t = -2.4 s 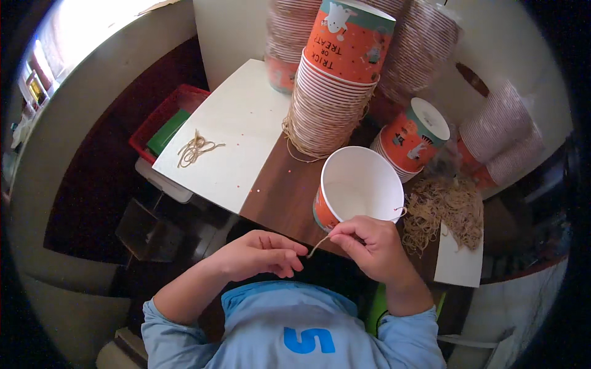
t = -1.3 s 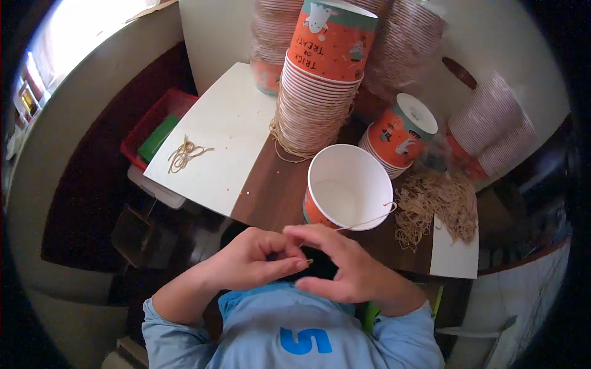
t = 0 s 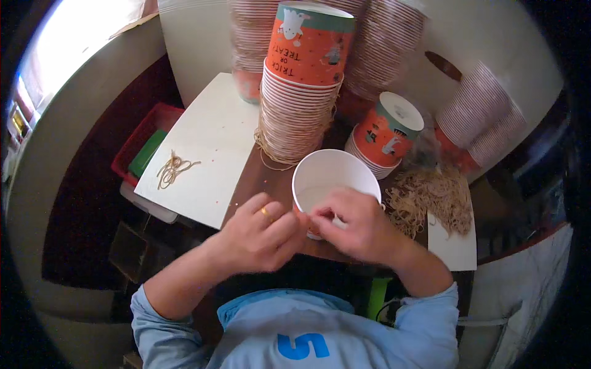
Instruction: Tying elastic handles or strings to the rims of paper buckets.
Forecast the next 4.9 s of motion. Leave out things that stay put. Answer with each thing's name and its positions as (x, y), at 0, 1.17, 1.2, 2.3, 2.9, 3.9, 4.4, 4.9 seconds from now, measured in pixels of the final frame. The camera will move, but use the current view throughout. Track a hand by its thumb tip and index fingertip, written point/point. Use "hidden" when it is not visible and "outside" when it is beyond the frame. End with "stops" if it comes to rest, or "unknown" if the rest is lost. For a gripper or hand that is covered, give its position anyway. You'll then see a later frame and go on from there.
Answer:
orange Halloween paper bucket: (334, 188) (334, 194) (334, 194) (331, 198) (328, 205) (332, 202) (329, 204) (304, 192)
tan handle string: (308, 218) (340, 250) (340, 250) (281, 236) (288, 231) (288, 235) (292, 244) (293, 241)
left hand: (289, 233)/(298, 218) (284, 180)/(291, 172) (285, 181)/(291, 172) (271, 244)/(273, 246) (283, 238)/(287, 236) (284, 246)/(284, 243) (282, 251)/(280, 243) (285, 253)/(281, 249)
right hand: (315, 219)/(318, 217) (300, 176)/(302, 180) (300, 175)/(302, 181) (329, 252)/(324, 229) (323, 217)/(324, 206) (301, 248)/(300, 233) (306, 259)/(309, 255) (303, 251)/(303, 243)

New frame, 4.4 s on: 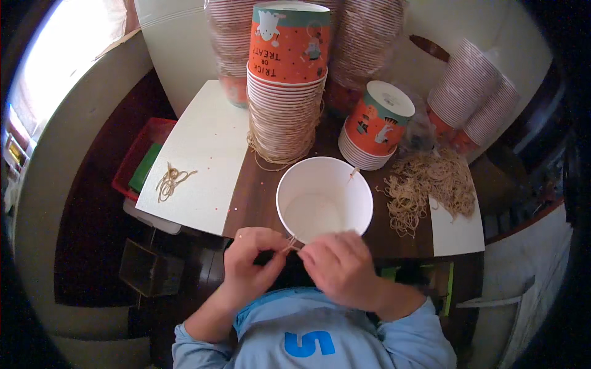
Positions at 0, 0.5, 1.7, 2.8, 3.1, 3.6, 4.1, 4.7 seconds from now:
orange Halloween paper bucket: (324, 201) (300, 191) (273, 196) (264, 200) (264, 200) (263, 199) (245, 227) (264, 225)
tan handle string: (293, 244) (294, 240) (286, 250) (279, 245) (283, 246) (262, 231) (273, 259) (304, 259)
left hand: (283, 252)/(281, 244) (288, 253)/(283, 249) (281, 254)/(281, 249) (268, 254)/(271, 254) (271, 257)/(276, 256) (278, 270)/(276, 272) (244, 255)/(251, 268) (307, 294)/(303, 293)
right hand: (308, 258)/(310, 253) (305, 249)/(304, 241) (293, 243)/(283, 243) (300, 232)/(303, 229) (302, 230)/(307, 226) (288, 264)/(282, 257) (290, 257)/(291, 253) (288, 191)/(289, 168)

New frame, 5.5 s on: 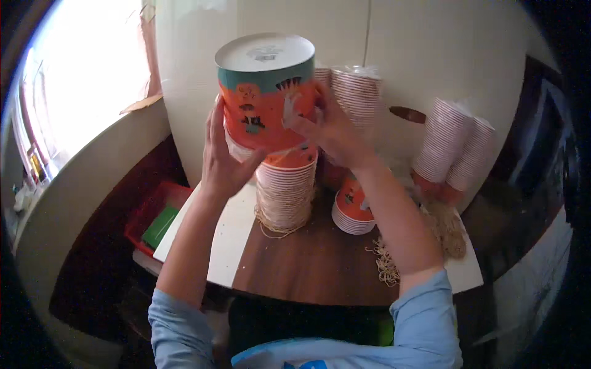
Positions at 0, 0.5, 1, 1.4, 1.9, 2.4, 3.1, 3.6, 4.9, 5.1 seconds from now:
orange Halloween paper bucket: (268, 95) (293, 130) (286, 132) stops
orange Halloween paper bucket: (354, 198) (354, 198) (363, 189) (360, 191) (371, 160) (318, 230) (317, 266) (323, 269) stops
left hand: (262, 149)/(219, 102) (284, 191)/(264, 157) (278, 260)/(274, 242) (278, 263)/(274, 246) (283, 264)/(277, 248) (267, 255)/(266, 242) (281, 267)/(280, 253) (283, 269)/(274, 253) (318, 302)/(327, 301) (330, 302)/(341, 304)
right hand: (290, 118)/(303, 82) (293, 155)/(304, 134) (364, 197)/(368, 186) (369, 194)/(373, 182) (385, 169)/(393, 157) (364, 219)/(358, 218) (386, 252)/(388, 251) (370, 249)/(373, 245) (356, 293)/(351, 287) (353, 304)/(347, 296)

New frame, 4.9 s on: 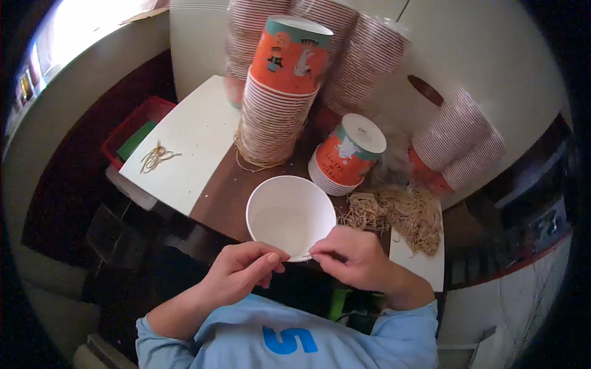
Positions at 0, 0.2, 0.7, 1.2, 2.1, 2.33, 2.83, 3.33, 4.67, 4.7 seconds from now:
orange Halloween paper bucket: (291, 218) (291, 218) (291, 218) (291, 218) (291, 218) (291, 218) (291, 218) (289, 217) (301, 201) (300, 201)
tan handle string: (304, 256) (301, 263) (357, 237) (357, 241) (351, 245) (304, 228) (333, 205) (331, 201) (269, 231) (269, 230)
left hand: (275, 255)/(285, 256) (288, 258)/(300, 264) (297, 270)/(300, 269) (292, 278)/(293, 271) (273, 284)/(286, 278) (254, 222)/(263, 211) (247, 190)/(252, 185) (254, 189)/(260, 184) (235, 234)/(239, 236) (236, 235)/(239, 238)
right hand: (319, 257)/(316, 248) (312, 267)/(308, 258) (311, 271)/(310, 262) (309, 275)/(307, 267) (297, 282)/(298, 278) (286, 232)/(288, 230) (269, 197)/(271, 198) (268, 191)/(270, 193) (272, 259)/(272, 254) (271, 256)/(270, 251)

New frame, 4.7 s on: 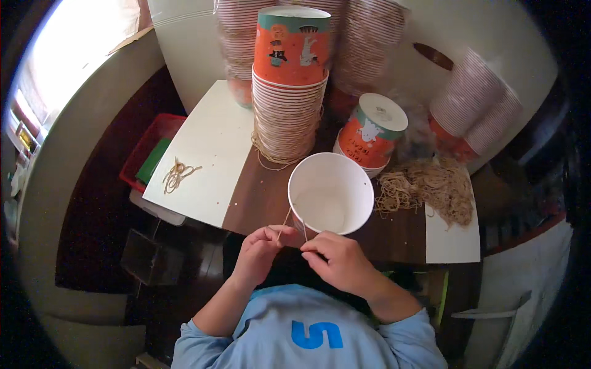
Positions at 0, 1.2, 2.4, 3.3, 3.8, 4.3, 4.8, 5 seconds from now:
tan handle string: (304, 231) (346, 249) (325, 272) (312, 277) (288, 283) (295, 279) (298, 277) (304, 273)
left hand: (271, 242)/(275, 244) (337, 264)/(342, 255) (288, 291)/(292, 294) (285, 292)/(289, 295) (283, 285)/(287, 288) (281, 279)/(288, 280) (286, 279)/(287, 280) (271, 273)/(272, 275)
right hand: (310, 258)/(309, 252) (358, 247)/(356, 239) (357, 251)/(358, 247) (313, 294)/(305, 264) (292, 293)/(287, 280) (305, 280)/(304, 280) (307, 277)/(308, 274) (316, 272)/(318, 268)

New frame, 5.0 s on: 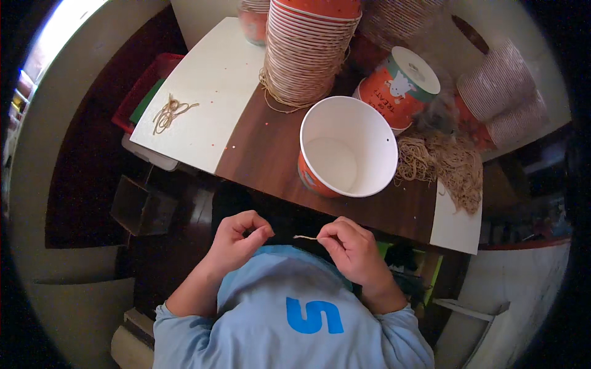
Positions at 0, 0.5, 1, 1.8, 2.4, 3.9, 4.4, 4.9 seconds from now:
tan handle string: (307, 238) (311, 239) (306, 246) (303, 242) (301, 233) (326, 189) stops
left hand: (269, 232)/(269, 235) (294, 242)/(302, 249) (300, 247)/(301, 250) (295, 235)/(300, 246) (294, 238)/(295, 230) (282, 160)/(285, 149) stops
right hand: (322, 238)/(325, 234) (326, 236)/(329, 234) (304, 260)/(304, 216) (310, 242)/(310, 237) (311, 236)/(312, 231) (306, 151)/(306, 152) stops

